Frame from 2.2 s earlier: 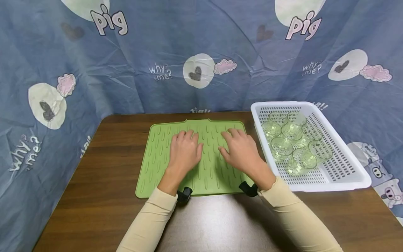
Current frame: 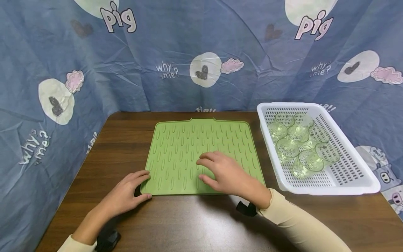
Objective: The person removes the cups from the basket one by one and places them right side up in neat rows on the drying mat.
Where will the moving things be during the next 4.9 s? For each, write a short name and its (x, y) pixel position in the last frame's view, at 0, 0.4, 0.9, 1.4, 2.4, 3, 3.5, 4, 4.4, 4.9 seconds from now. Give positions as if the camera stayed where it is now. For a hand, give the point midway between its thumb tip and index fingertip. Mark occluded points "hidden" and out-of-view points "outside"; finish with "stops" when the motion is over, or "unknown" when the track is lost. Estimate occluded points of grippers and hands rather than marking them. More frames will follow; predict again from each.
right hand: (192, 168) (194, 171) (201, 170) (209, 166) (279, 148) (303, 142) (295, 142) (297, 147) (302, 153) (298, 158)

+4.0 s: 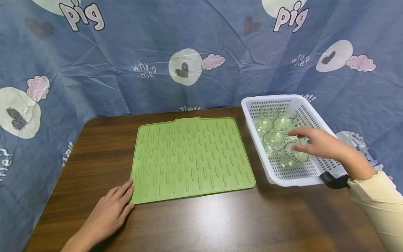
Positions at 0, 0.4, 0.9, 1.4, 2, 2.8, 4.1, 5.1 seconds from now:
clear green glass cup: (293, 155) (293, 155) (293, 155) (292, 158) (292, 157) (304, 144) (281, 114) (238, 115)
right hand: (282, 140) (287, 146) (284, 151) (281, 154) (281, 156) (294, 140) (269, 109) (227, 110)

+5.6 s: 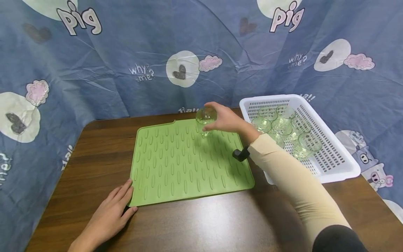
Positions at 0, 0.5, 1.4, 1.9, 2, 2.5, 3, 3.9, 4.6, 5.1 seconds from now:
clear green glass cup: (206, 121) (183, 123) (154, 128) (149, 132) (147, 134) (144, 135) stops
right hand: (197, 117) (173, 117) (146, 123) (141, 126) (139, 128) (136, 129) (137, 129) (136, 129) (143, 122) (157, 134)

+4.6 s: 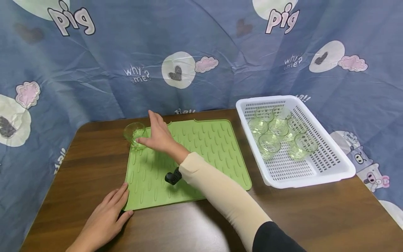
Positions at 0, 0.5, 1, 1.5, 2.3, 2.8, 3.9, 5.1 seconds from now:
clear green glass cup: (303, 146) (303, 146) (303, 146) (303, 146) (303, 146) (303, 146) (300, 147) (295, 150)
left hand: (127, 200) (128, 200) (128, 199) (128, 199) (134, 196) stops
right hand: (138, 124) (153, 137) (218, 133) (299, 117) (303, 124) (298, 132) (289, 142) (285, 150)

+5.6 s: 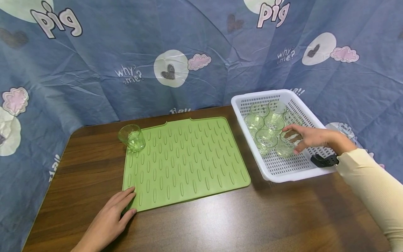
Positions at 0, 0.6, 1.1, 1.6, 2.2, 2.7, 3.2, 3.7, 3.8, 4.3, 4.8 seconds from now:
clear green glass cup: (288, 144) (294, 141) (301, 115) (292, 109) (280, 112) (241, 117) (206, 127) (193, 129) (187, 129) (163, 150) (144, 168)
right hand: (280, 142) (285, 137) (299, 110) (289, 105) (274, 105) (230, 114) (196, 125) (183, 125) (177, 127) (154, 148) (134, 164)

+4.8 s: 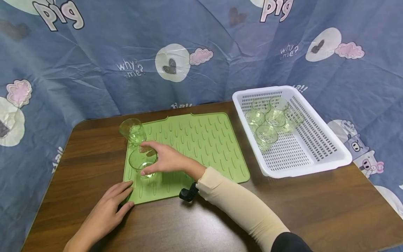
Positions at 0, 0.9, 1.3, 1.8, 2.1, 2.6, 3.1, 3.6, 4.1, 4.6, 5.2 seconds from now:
clear green glass cup: (144, 162) (138, 172) stops
right hand: (135, 158) (127, 168) (126, 169) (125, 169) (127, 167) (149, 156) (206, 143) (277, 104) (286, 96) (284, 99) (289, 103)

